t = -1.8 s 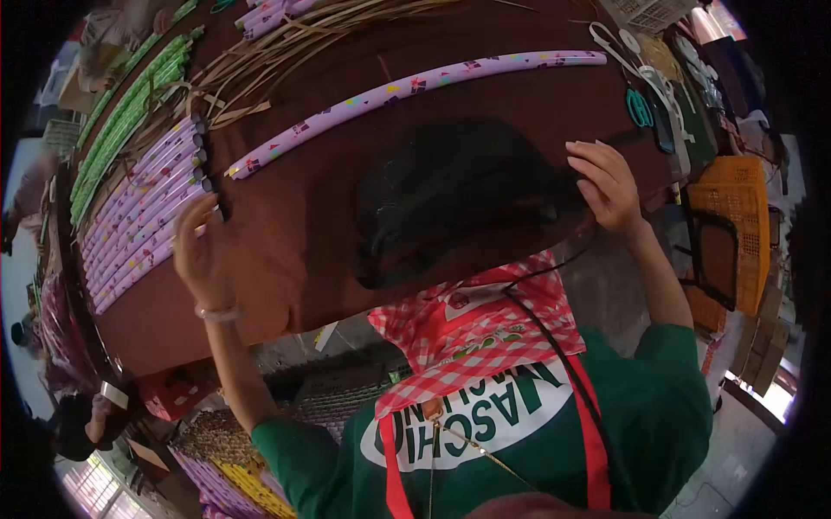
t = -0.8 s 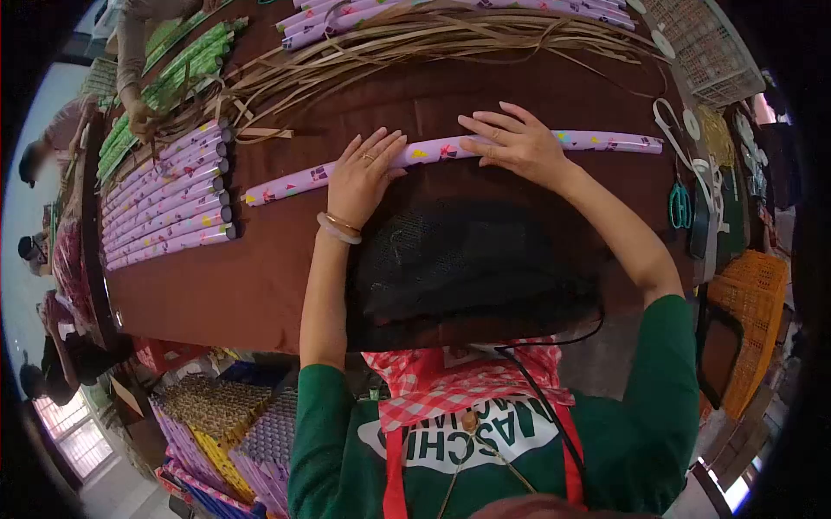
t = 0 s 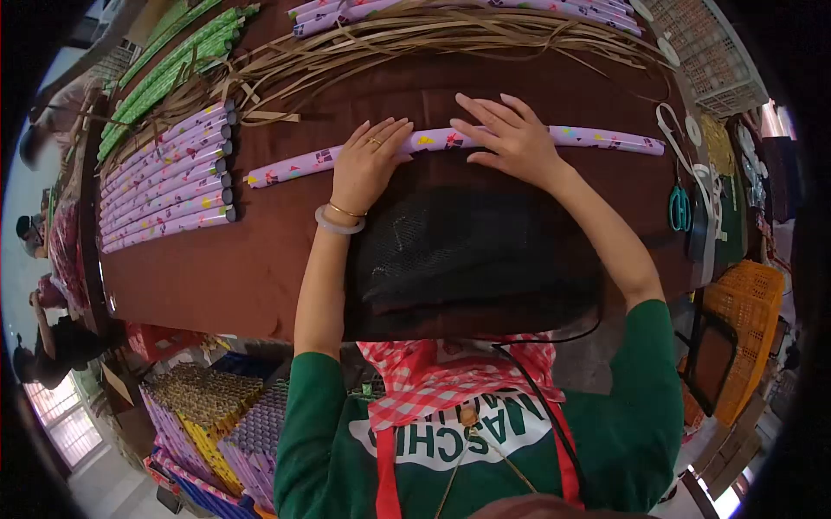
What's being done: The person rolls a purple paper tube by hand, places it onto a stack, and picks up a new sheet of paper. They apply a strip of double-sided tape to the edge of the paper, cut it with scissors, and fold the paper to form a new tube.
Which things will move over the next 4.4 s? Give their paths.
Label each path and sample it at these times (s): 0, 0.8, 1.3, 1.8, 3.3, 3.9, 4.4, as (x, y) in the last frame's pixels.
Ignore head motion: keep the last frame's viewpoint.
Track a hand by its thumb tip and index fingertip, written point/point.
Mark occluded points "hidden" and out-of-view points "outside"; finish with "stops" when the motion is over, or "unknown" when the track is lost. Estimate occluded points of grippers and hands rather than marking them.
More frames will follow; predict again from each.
purple patterned paper tube: (444, 139) (412, 144) (412, 146) (414, 147) (442, 145) (396, 151) (386, 149)
left hand: (407, 157)/(412, 124) (407, 156)/(406, 127) (408, 157)/(406, 128) (409, 157)/(407, 129) (407, 158)/(406, 129) (386, 166)/(358, 119) (225, 201)/(226, 199)
right hand: (477, 150)/(455, 124) (443, 153)/(424, 138) (442, 153)/(428, 140) (438, 154)/(424, 147) (519, 152)/(516, 110) (448, 151)/(423, 126) (449, 150)/(422, 126)

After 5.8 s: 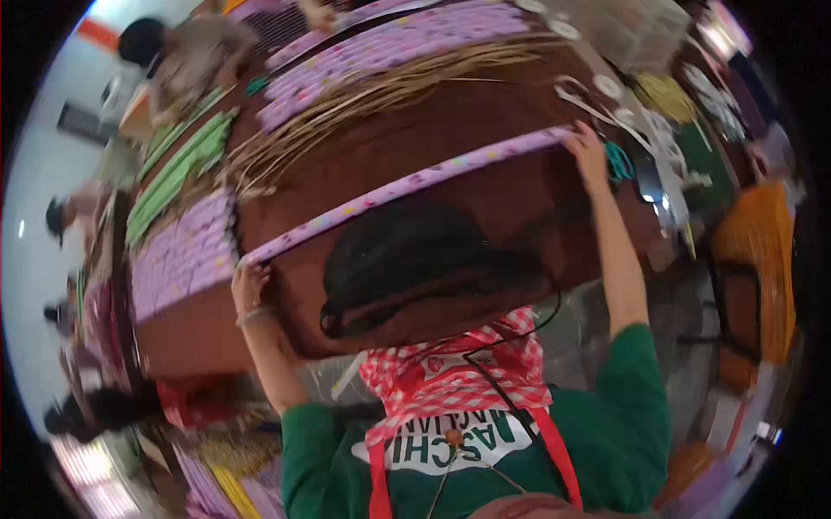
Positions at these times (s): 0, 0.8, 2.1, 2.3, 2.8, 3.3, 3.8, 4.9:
purple patterned paper tube: (405, 186) (214, 238) hidden hidden hidden hidden hidden hidden
black mesh bag: (413, 257) (413, 257) (413, 257) (413, 257) (395, 242) (403, 253) (413, 274) (438, 227)
left hand: (244, 261)/(252, 259) (157, 297)/(151, 297) (205, 283)/(198, 295) (292, 298)/(268, 284) (368, 287)/(333, 271) (362, 298)/(340, 289) (367, 317)/(350, 309) (377, 275)/(370, 261)
right hand: (567, 137)/(575, 121) (375, 162)/(380, 148) (425, 307)/(375, 260) (462, 286)/(442, 243) (466, 242)/(434, 235) (457, 266)/(457, 222) (476, 274)/(470, 257) (534, 230)/(510, 212)

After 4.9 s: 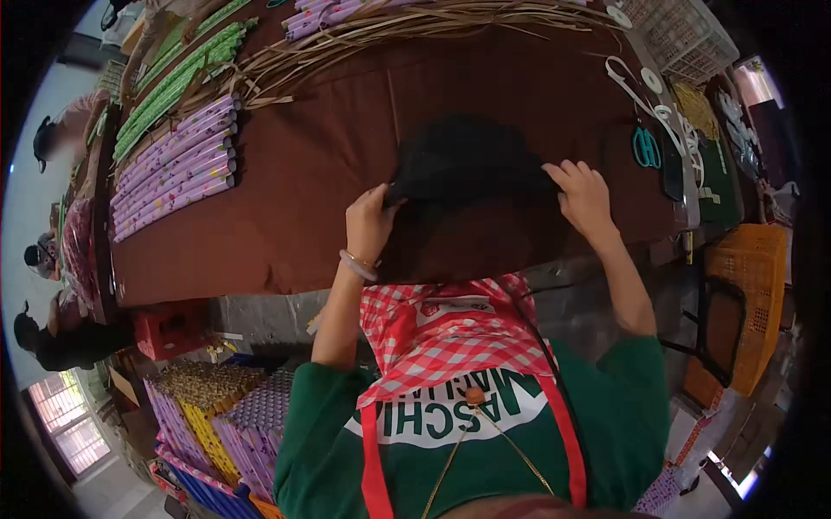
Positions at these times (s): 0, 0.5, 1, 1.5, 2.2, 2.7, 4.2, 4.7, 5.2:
black mesh bag: (467, 165) (469, 193) (458, 187) stops
left hand: (396, 203)/(391, 187) (403, 252)/(392, 208) (304, 250)/(273, 238) (368, 118)/(354, 86) unknown
right hand: (567, 190)/(549, 166) (570, 218)/(551, 184) (521, 266)/(503, 244) (524, 255)/(503, 245) (504, 172)/(497, 164) (403, 96)/(394, 71) (588, 126)/(611, 136) (595, 113)/(623, 115) (605, 111)/(622, 112)

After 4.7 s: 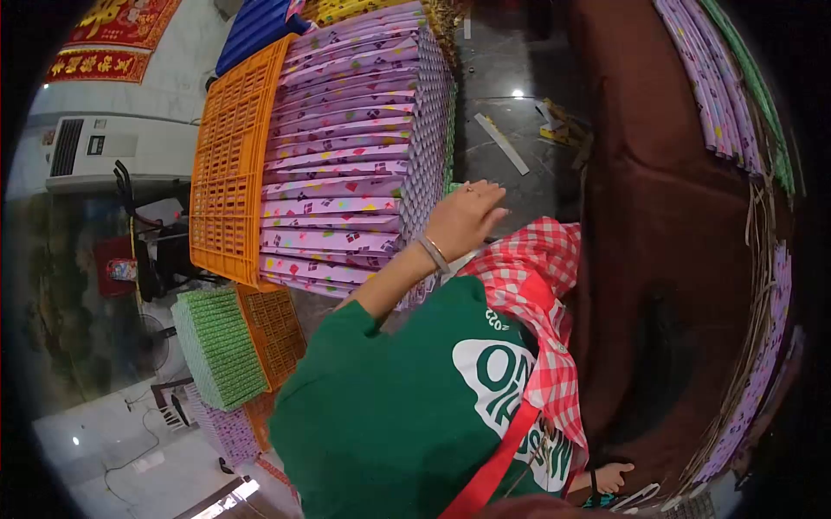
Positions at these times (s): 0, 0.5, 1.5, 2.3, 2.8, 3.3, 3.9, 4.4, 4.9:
purple patterned curled paper sheet: hidden hidden (357, 173) (676, 238) (747, 336) (695, 343) (687, 340) (704, 351) (698, 379)
left hand: (501, 216)/(501, 194) (359, 199)/(356, 190) (369, 192)/(374, 179) (668, 250)/(685, 230) (715, 472)/(721, 471) (629, 466)/(629, 470) (632, 475)/(632, 467) (610, 462)/(610, 464) (710, 283)/(722, 285)
right hand: (628, 466)/(615, 486) (626, 475)/(617, 486) (629, 470)/(621, 483) (626, 469)/(621, 483) (624, 511)/(628, 515) (667, 477)/(673, 475) (673, 405)/(682, 400) (684, 413)/(693, 409) (671, 412)/(682, 413)

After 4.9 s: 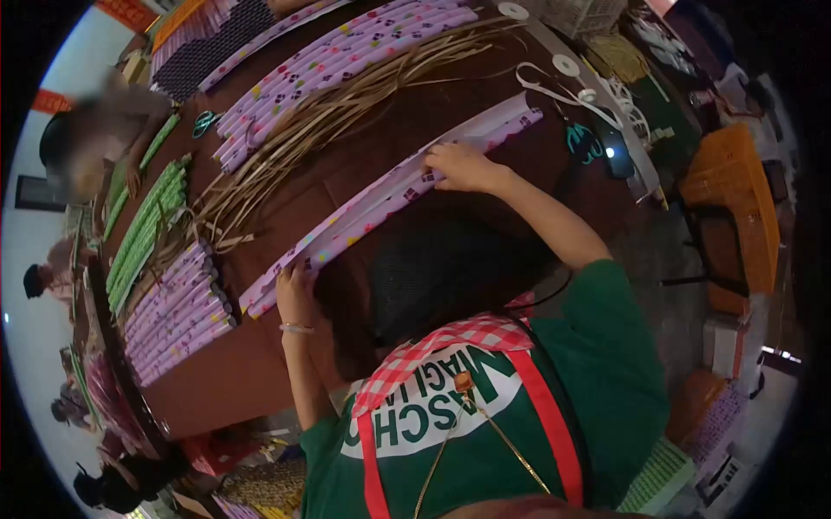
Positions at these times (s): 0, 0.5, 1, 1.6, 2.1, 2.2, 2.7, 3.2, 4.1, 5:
purple patterned curled paper sheet: (387, 195) (397, 209) (395, 218) (398, 217) (393, 223) (398, 221) (398, 220) (402, 219) (409, 212) (412, 213)
looped white tape strip: (548, 88) (548, 88) (548, 88) (548, 88) (548, 88) (548, 88) (548, 88) (548, 88) (544, 86) (630, 105)
left hand: (312, 273)/(301, 256) (314, 283)/(303, 267) (321, 281)/(308, 265) (317, 277)/(300, 262) (319, 283)/(306, 268) (321, 286)/(306, 268) (324, 282)/(309, 269) (322, 283)/(308, 269) (324, 286)/(307, 266) (327, 290)/(309, 265)
right hand: (438, 187)/(429, 171) (449, 206)/(442, 189) (458, 206)/(447, 185) (482, 187)/(479, 167) (480, 184)/(481, 170) (483, 183)/(485, 170) (491, 177)/(492, 171) (487, 176)/(493, 167) (574, 97)/(567, 89) (590, 93)/(599, 100)

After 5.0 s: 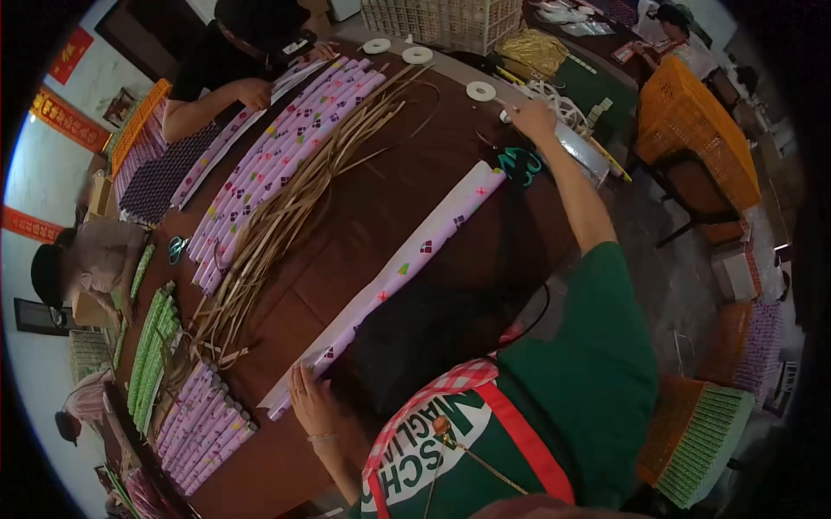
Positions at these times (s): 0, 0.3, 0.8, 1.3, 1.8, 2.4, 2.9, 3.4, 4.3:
purple patterned curled paper sheet: (386, 285) (383, 284) (359, 305) stops
white double-sided tape roll: hidden (499, 106) (362, 317) (355, 358) (356, 353) (356, 362) (310, 379) (312, 370) (321, 381)
left hand: (324, 382)/(302, 365) (319, 389)/(302, 372) (362, 366)/(332, 339) (374, 372)/(356, 365) (357, 371)/(340, 361) (347, 401)/(338, 404) (293, 425)/(289, 424) unknown
right hand: (509, 110)/(521, 112) (480, 103)/(490, 108) (379, 328)/(361, 316) (377, 365)/(357, 347) (375, 355)/(369, 349) (371, 360)/(371, 342) (305, 382)/(322, 380) (304, 377)/(323, 375) (337, 375)/(341, 385)

